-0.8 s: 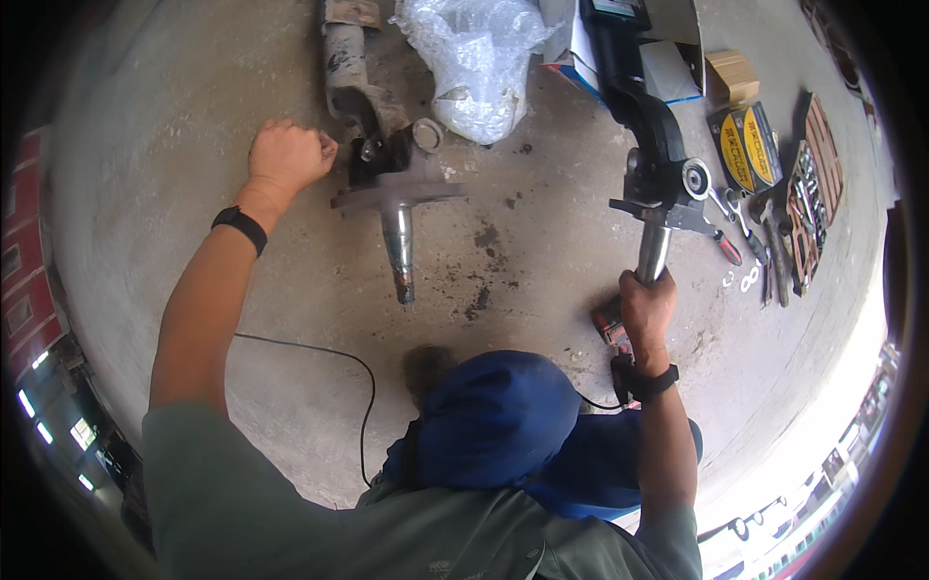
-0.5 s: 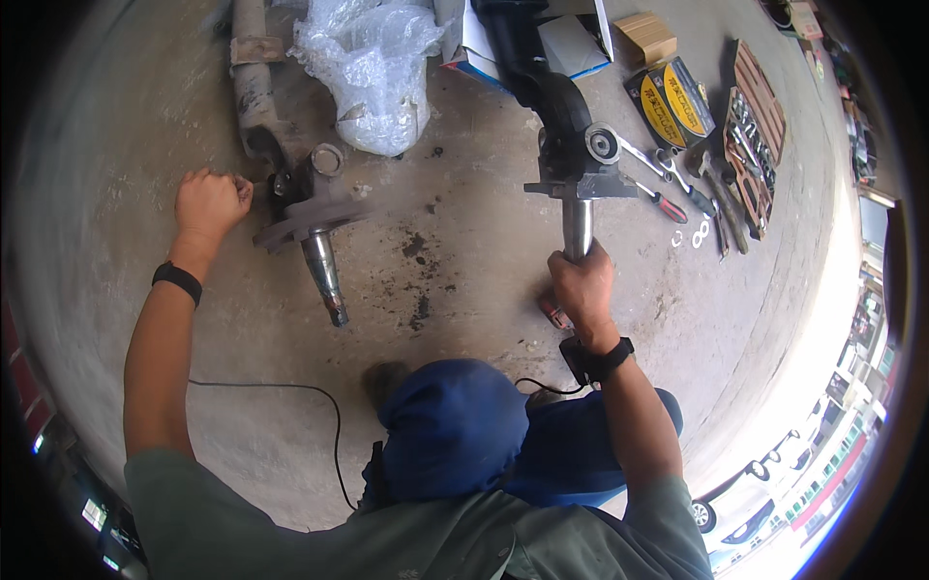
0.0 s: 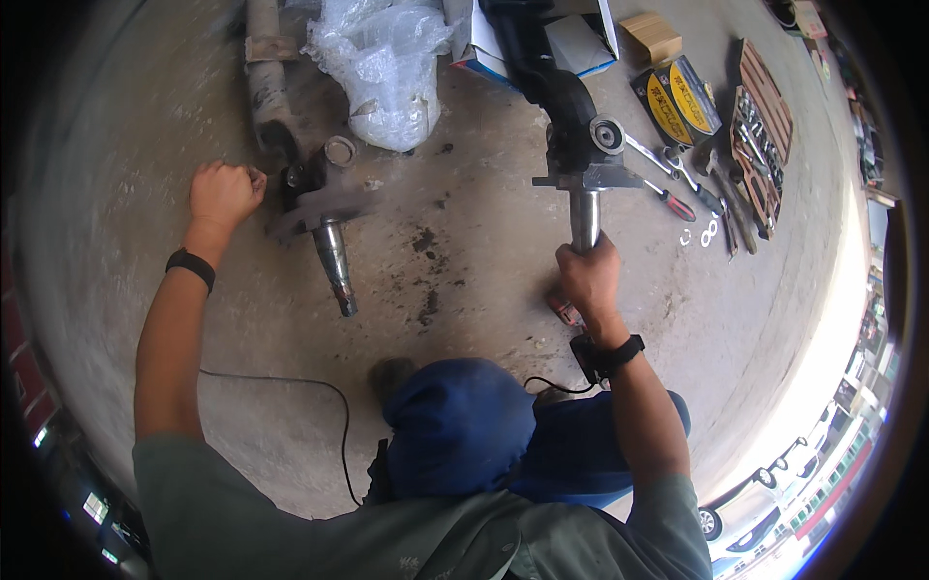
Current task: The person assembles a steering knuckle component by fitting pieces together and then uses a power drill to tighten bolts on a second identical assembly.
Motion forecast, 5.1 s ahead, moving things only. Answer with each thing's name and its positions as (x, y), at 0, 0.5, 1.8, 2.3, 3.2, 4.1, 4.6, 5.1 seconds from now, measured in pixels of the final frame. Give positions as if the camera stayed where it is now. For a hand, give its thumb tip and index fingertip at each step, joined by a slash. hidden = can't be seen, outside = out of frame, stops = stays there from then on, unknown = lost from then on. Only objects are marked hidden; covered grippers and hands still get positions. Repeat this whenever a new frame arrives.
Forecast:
black steering knuckle with shiny spindle: (585, 177) (592, 175) (580, 197) (585, 192) (588, 183) stops

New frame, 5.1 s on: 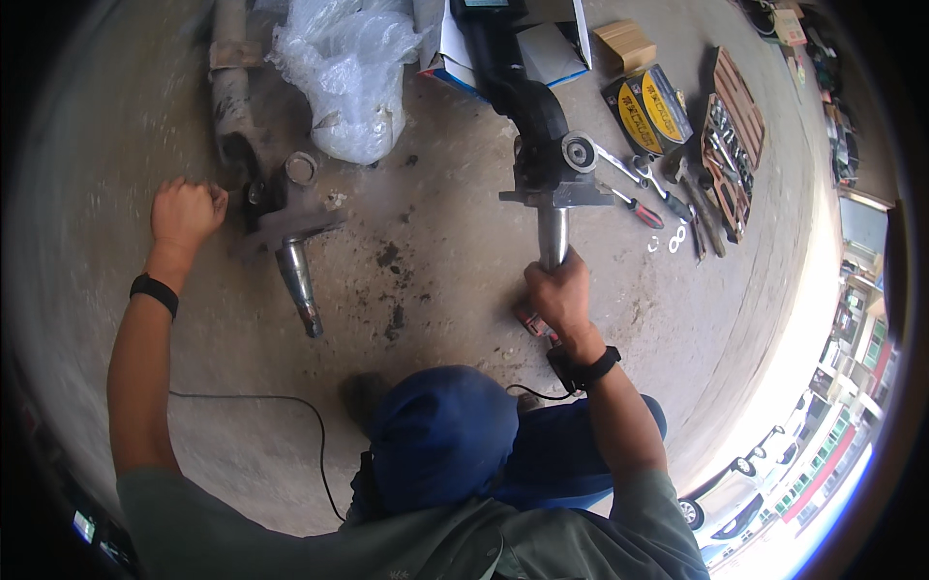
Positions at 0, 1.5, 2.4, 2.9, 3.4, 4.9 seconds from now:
black steering knuckle with shiny spindle: (556, 191) (513, 184) (519, 185) (547, 188) stops
left hand: (217, 191)/(205, 200) (197, 193)/(185, 196) (203, 194)/(191, 196) (214, 191)/(203, 196) (220, 188)/(207, 196) (221, 188)/(210, 193)
right hand: (539, 266)/(547, 263) (514, 263)/(525, 256) (517, 262)/(525, 256) (532, 261)/(540, 258) (537, 260)/(548, 263) (580, 146)/(570, 144)

